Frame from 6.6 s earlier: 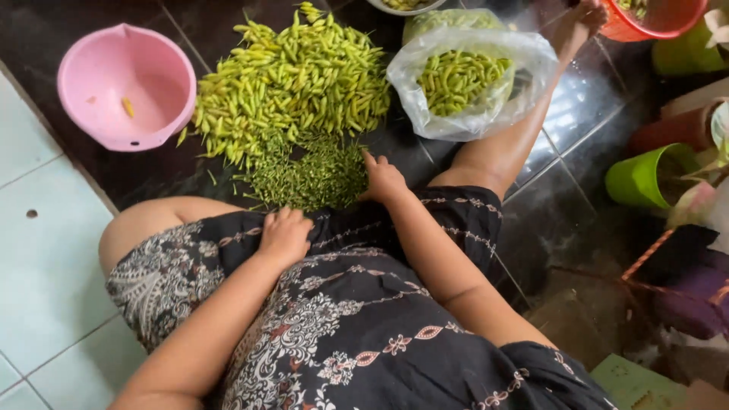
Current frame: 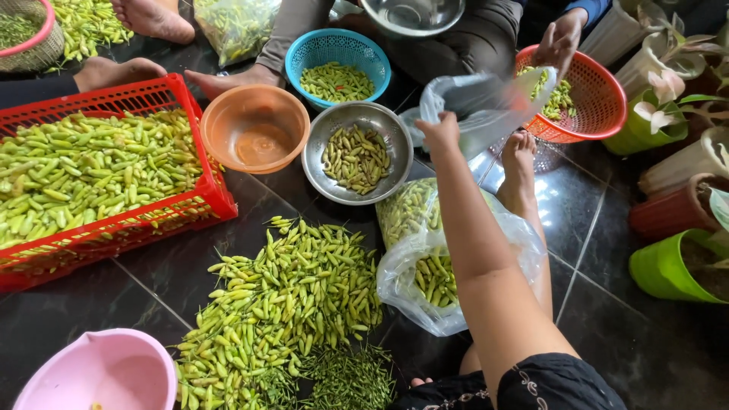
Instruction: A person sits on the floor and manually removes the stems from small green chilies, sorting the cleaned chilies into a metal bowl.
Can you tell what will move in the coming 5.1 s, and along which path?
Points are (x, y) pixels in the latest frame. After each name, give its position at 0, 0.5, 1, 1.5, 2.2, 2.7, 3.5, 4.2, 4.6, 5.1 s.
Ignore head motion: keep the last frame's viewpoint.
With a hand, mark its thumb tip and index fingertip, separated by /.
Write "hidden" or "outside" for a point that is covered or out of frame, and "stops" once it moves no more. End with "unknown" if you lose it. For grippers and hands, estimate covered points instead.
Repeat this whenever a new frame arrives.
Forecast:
translucent plastic bag of chili stems: (478, 112) (489, 97) (382, 189) outside outside outside outside outside (236, 404) outside
right hand: (416, 119)/(440, 115) (531, 49)/(527, 58) (453, 146)/(450, 145) outside outside outside/(271, 403) outside/(333, 378) (393, 366)/(367, 360) outside/(338, 378) (375, 385)/(357, 356)

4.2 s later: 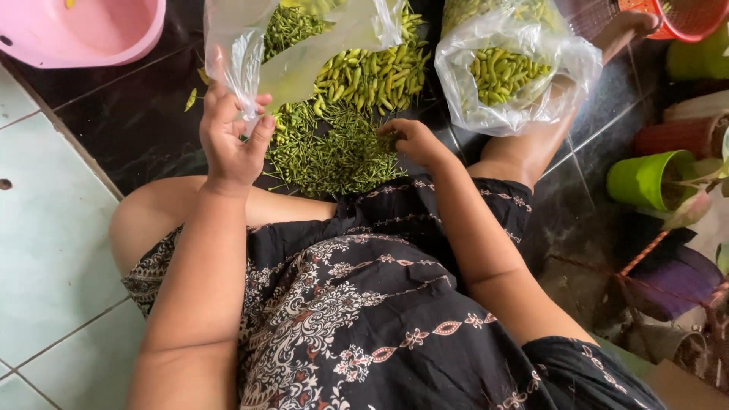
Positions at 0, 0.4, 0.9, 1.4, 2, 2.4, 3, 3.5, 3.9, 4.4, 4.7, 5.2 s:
handful of chili stems: hidden hidden (386, 130) (396, 136) (298, 28) hidden hidden hidden hidden hidden hidden hidden
handful of chili stems: hidden hidden hidden hidden hidden hidden hidden hidden hidden (345, 155) (367, 126) (390, 132)
left hand: (274, 115)/(260, 117) (275, 114)/(268, 109) (279, 115)/(272, 107) (273, 118)/(269, 106) (276, 127)/(274, 105) (273, 120)/(272, 102) (272, 120)/(263, 101) (269, 120)/(262, 101) (275, 121)/(268, 106) (272, 122)/(266, 101) stops
right hand: (401, 148)/(380, 133) (358, 185)/(343, 137) (388, 146)/(377, 120) (409, 141)/(389, 118) (311, 1)/(289, 6) (382, 100)/(372, 97) (328, 173)/(319, 149) (341, 163)/(331, 161) (353, 195)/(331, 138) (349, 165)/(331, 142) (360, 133)/(351, 117) (399, 127)/(378, 107)

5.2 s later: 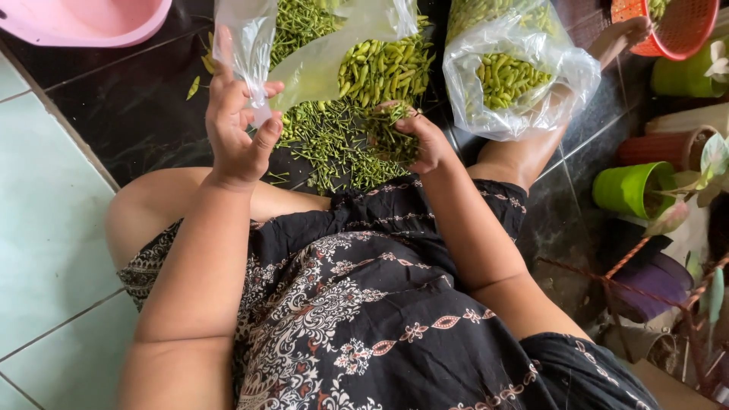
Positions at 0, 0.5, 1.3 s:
handful of chili stems: (392, 133) (315, 31) hidden
right hand: (401, 128)/(381, 108) (328, 3)/(309, 9) (395, 162)/(397, 148)

